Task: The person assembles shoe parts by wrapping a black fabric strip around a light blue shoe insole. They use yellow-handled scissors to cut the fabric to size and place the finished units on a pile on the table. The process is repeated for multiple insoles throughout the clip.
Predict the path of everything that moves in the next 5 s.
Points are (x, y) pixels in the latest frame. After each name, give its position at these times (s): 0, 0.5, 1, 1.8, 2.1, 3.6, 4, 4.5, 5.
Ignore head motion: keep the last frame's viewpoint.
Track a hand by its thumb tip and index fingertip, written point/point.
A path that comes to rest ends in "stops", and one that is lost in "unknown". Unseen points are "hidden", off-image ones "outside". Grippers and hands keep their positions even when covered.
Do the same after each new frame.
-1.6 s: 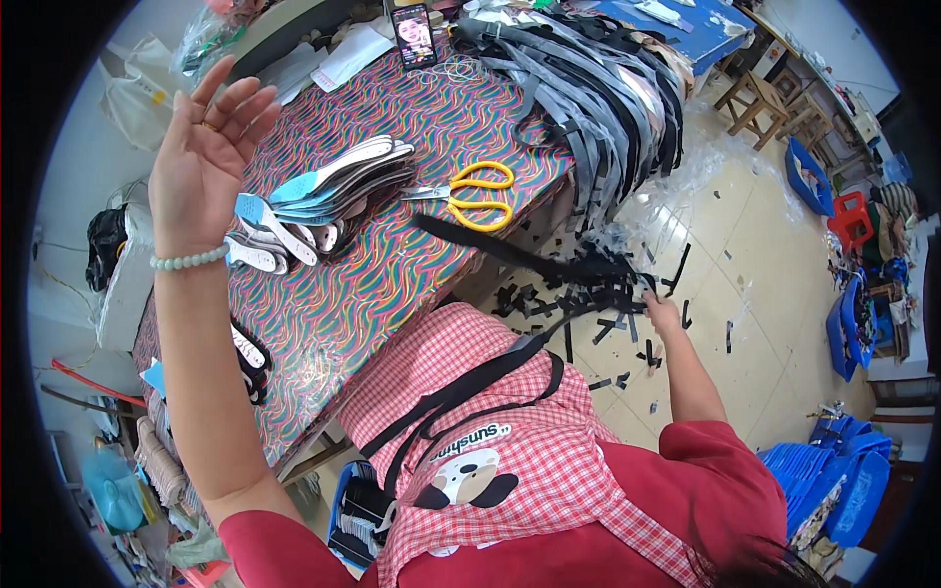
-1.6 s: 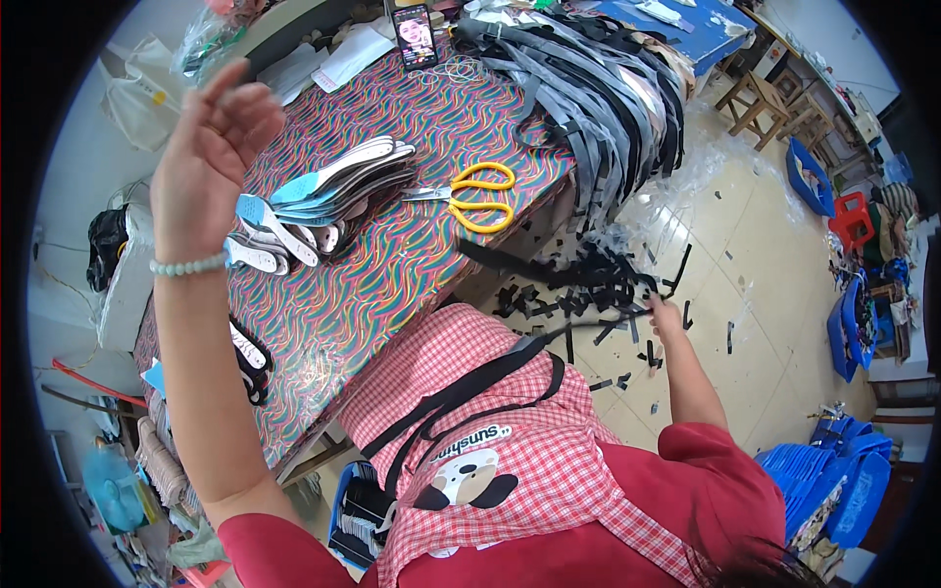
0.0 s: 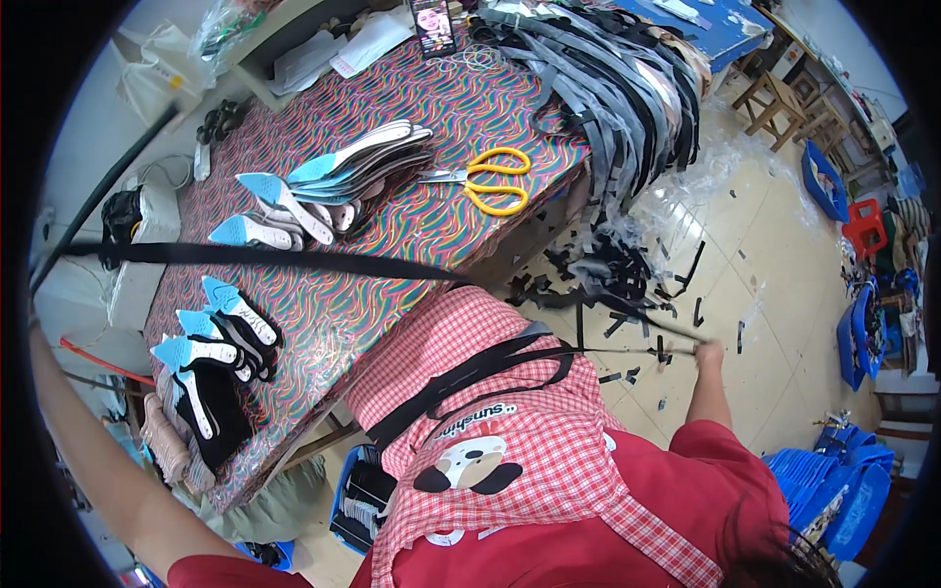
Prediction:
black fabric strip: (294, 260) (256, 298) (142, 469) (274, 332) (377, 310) (402, 331) (414, 331) (402, 314) (411, 318)
blue-tipped white insole: (288, 204) (288, 204) (288, 204) (288, 204) (288, 204) (294, 239) (280, 241) (280, 246) (205, 238)
right hand: (695, 343)/(701, 343) (694, 341)/(711, 323) (272, 556)/(278, 549) (305, 341)/(293, 345) (352, 235)/(337, 250) (338, 294)/(323, 291) (358, 296)/(343, 291) (335, 273)/(311, 272) (334, 285)/(326, 281)

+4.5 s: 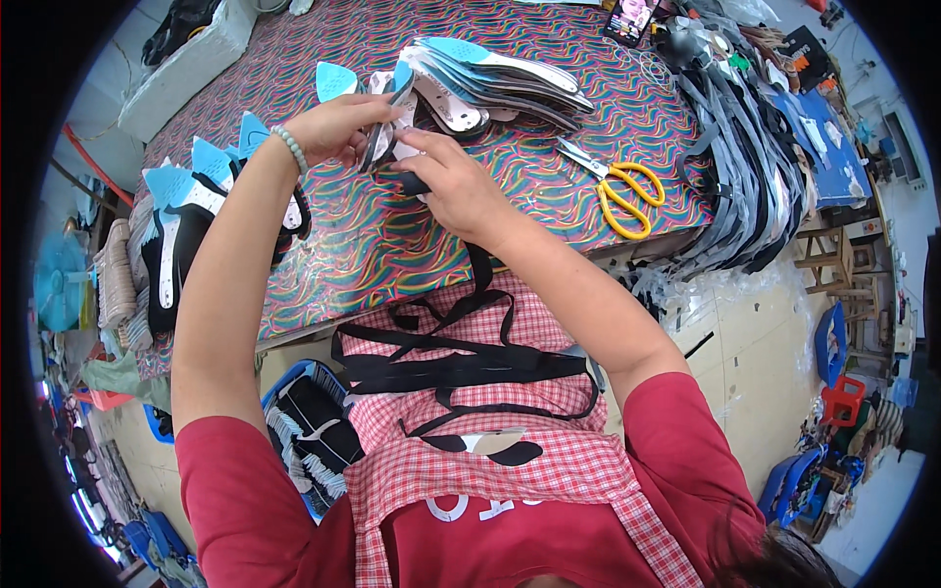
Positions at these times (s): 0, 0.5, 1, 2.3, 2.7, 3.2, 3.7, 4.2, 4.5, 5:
black fabric strip: (481, 272) (475, 277) (497, 314) (452, 266) (448, 292) (583, 245) (424, 300) (432, 282) (440, 281) (426, 288)
blue-tipped white insole: (387, 118) (311, 51) (360, 246) (361, 256) (361, 256) (361, 256) (372, 248) (360, 269) (367, 257) (355, 273)
left hand: (396, 109)/(397, 108) (294, 68)/(327, 57) (365, 296)/(355, 248) (448, 273)/(443, 231) (413, 282)/(448, 311) (462, 367)/(489, 357) (365, 253)/(352, 218) (374, 253)/(381, 234) (384, 257)/(375, 236) (375, 266)/(363, 245)
right hand: (427, 184)/(403, 168) (411, 195)/(403, 186) (472, 281)/(452, 249) (457, 232)/(441, 209) (463, 284)/(412, 257) (780, 97)/(762, 56) (433, 282)/(425, 276) (411, 248)/(403, 248) (413, 249)/(418, 241) (409, 259)/(418, 247)

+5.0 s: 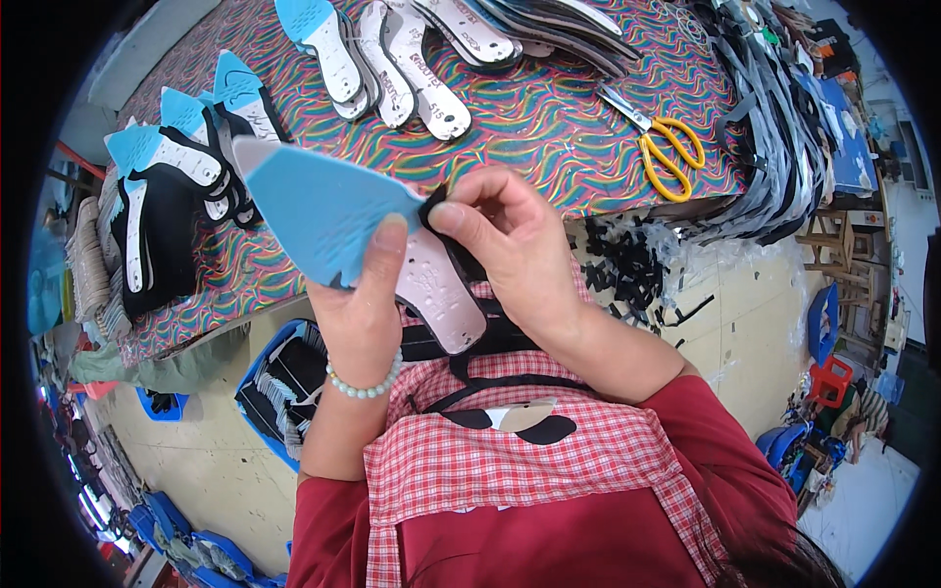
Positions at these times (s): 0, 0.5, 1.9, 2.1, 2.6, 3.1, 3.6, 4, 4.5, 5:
yellow-handled scissors: (656, 141) (656, 141) (656, 141) (656, 141) (656, 141) (656, 141) (656, 141) (656, 141) (656, 141) (645, 156)
black fabric strip: (459, 253) (423, 191) (489, 238) (446, 255) (472, 237) (383, 191) (401, 262) (436, 266) (440, 280) (496, 251)
blue-tipped white insole: (379, 243) (329, 213) (304, 234) (299, 256) (452, 265) (380, 249) (382, 275) (366, 273) (302, 235) (356, 216)
left hand: (391, 225)/(374, 196) (320, 175)/(379, 119) (296, 185)/(359, 188) (247, 196)/(290, 185) (413, 291)/(404, 243) (397, 242)/(396, 194) (319, 226)/(402, 222) (377, 237)/(411, 227) (350, 274)/(369, 255) (349, 201)/(379, 185)
right hand: (439, 215)/(449, 200) (454, 202)/(430, 212) (463, 243)/(445, 179) (448, 299)/(451, 230) (477, 289)/(470, 232) (442, 256)/(443, 230) (454, 299)/(463, 273) (476, 268)/(466, 264) (426, 314)/(407, 276) (657, 180)/(663, 141)

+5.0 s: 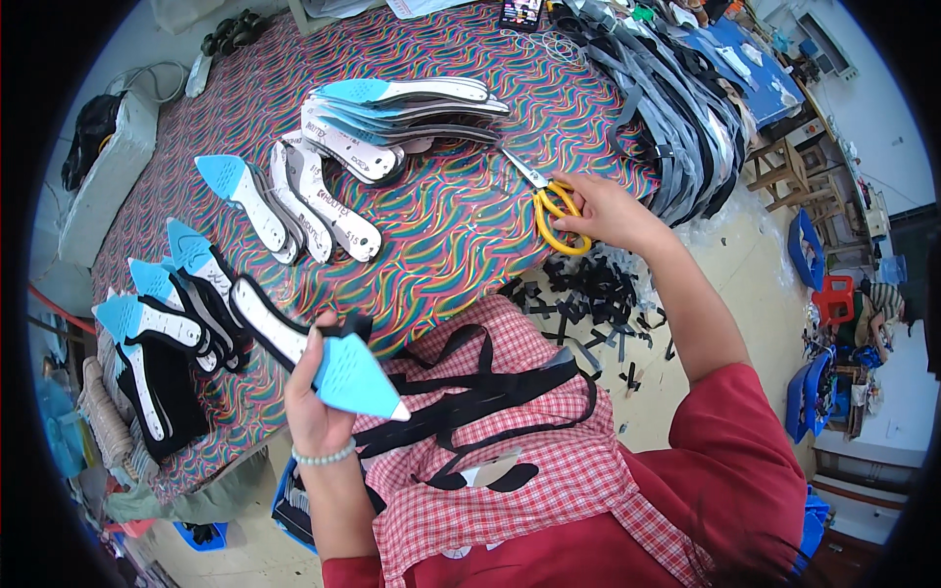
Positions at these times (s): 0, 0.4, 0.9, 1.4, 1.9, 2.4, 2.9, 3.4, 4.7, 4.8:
yellow-handled scissors: (550, 200) (472, 389) (512, 243) (528, 170) stops
black fabric strip: (419, 353) (377, 354) (363, 302) (363, 302) (363, 302) (363, 302) (375, 328) (372, 323) (410, 330) (406, 327)
blue-tipped white insole: (312, 353) (316, 368) (307, 358) (349, 373) (373, 389) (140, 295) (148, 295) stops
blue-tipped white insole: (246, 197) (246, 197) (246, 197) (246, 197) (246, 197) (246, 197) (246, 190) (252, 199) (331, 248) (327, 231)
left hand: (305, 339)/(325, 318) (309, 349)/(337, 321) (309, 340)/(338, 320) (320, 372)/(335, 368) (325, 366)/(350, 292) (186, 346)/(184, 318) (272, 186)/(241, 204) (265, 198)/(262, 200) (315, 291)/(304, 265) (348, 296)/(355, 276)
right hand: (568, 218)/(563, 178) (473, 430)/(440, 356) (503, 269)/(494, 215) (392, 370)/(384, 345) (389, 391)/(395, 392) (393, 268)/(410, 244) (357, 269)/(355, 262) (306, 263)/(286, 259) (393, 277)/(371, 257) (389, 281)/(370, 254)

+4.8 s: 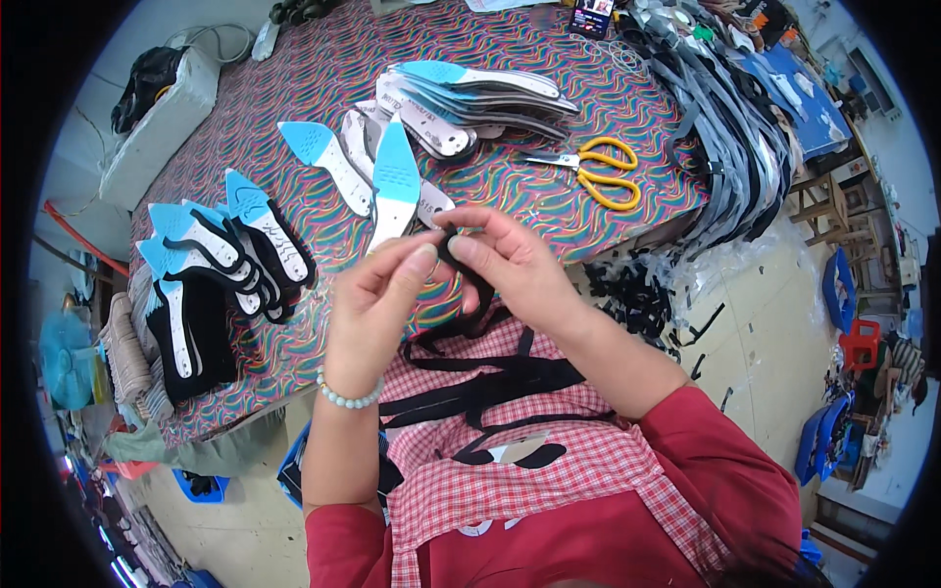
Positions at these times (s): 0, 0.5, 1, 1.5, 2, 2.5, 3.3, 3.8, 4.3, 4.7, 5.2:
black fabric strip: (478, 284) (470, 275) (516, 284) (465, 344) (410, 336) (561, 306) (438, 325) (439, 313) (422, 327) (382, 294) (411, 306)
blue-tipped white insole: (394, 198) (394, 198) (378, 219) (308, 229) (322, 249) (374, 208) (347, 208) stops
blue-tipped white insole: hidden hidden (378, 264) (343, 241) (376, 289) (548, 261) (378, 338) (383, 312) (393, 332) (337, 319) (351, 277)
left hand: (414, 256)/(422, 239) (423, 270)/(432, 268) (394, 172)/(377, 136) (354, 247)/(336, 187) (302, 217)/(344, 213) (402, 219)/(400, 145) (364, 310)/(369, 284) (393, 299)/(384, 282) (394, 305)/(389, 271) (307, 289)/(342, 243) (397, 272)/(385, 242)
right hand: (457, 246)/(440, 221) (462, 274)/(441, 229) (479, 271)/(467, 251) (399, 318)/(373, 307) (412, 336)/(389, 313) (583, 307)/(568, 289) (415, 312)/(407, 306) (424, 291)/(424, 277) (420, 312)/(419, 298) (433, 315)/(424, 306) (437, 312)/(445, 293)

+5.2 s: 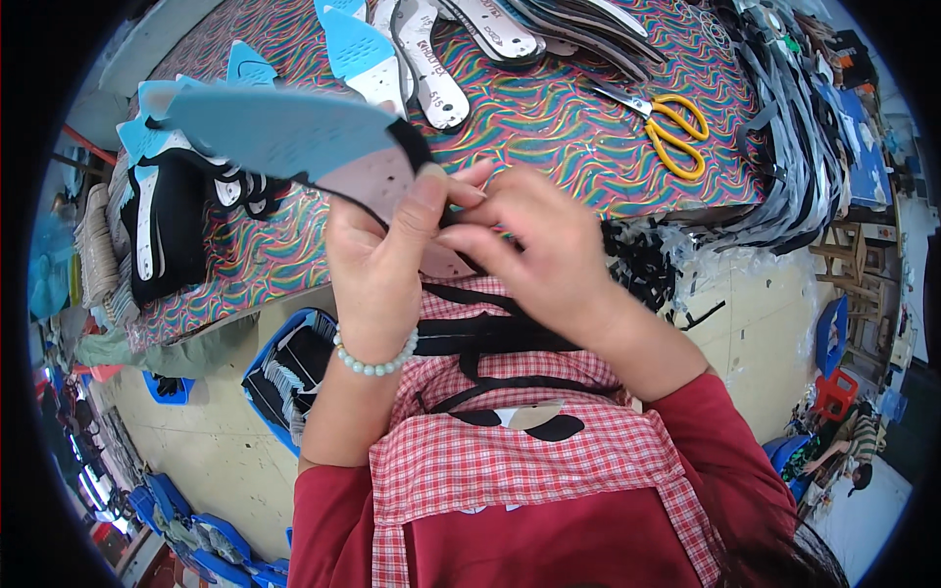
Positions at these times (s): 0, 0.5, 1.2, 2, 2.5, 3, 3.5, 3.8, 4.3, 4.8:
black fabric strip: (448, 223) (437, 233) (464, 229) (485, 241) (487, 262) (205, 393) (452, 275) (443, 243) (462, 274) (460, 224)
blue-tipped white insole: (360, 169) (309, 193) (448, 247) (396, 255) (343, 251) hidden (314, 234) (346, 236) (360, 222) (340, 209)
left hand: (428, 171)/(416, 133) (348, 157)/(412, 181) (409, 280)/(393, 234) (397, 210)/(415, 177) (333, 266)/(404, 209) unknown
right hand: (465, 236)/(479, 213) (467, 223)/(456, 159) (491, 240)/(484, 196) (435, 253)/(438, 229) (430, 293)/(446, 246) (444, 394)/(413, 332) (474, 242)/(451, 201) (476, 264)/(464, 260) (449, 304)/(441, 260) (668, 155)/(667, 108)

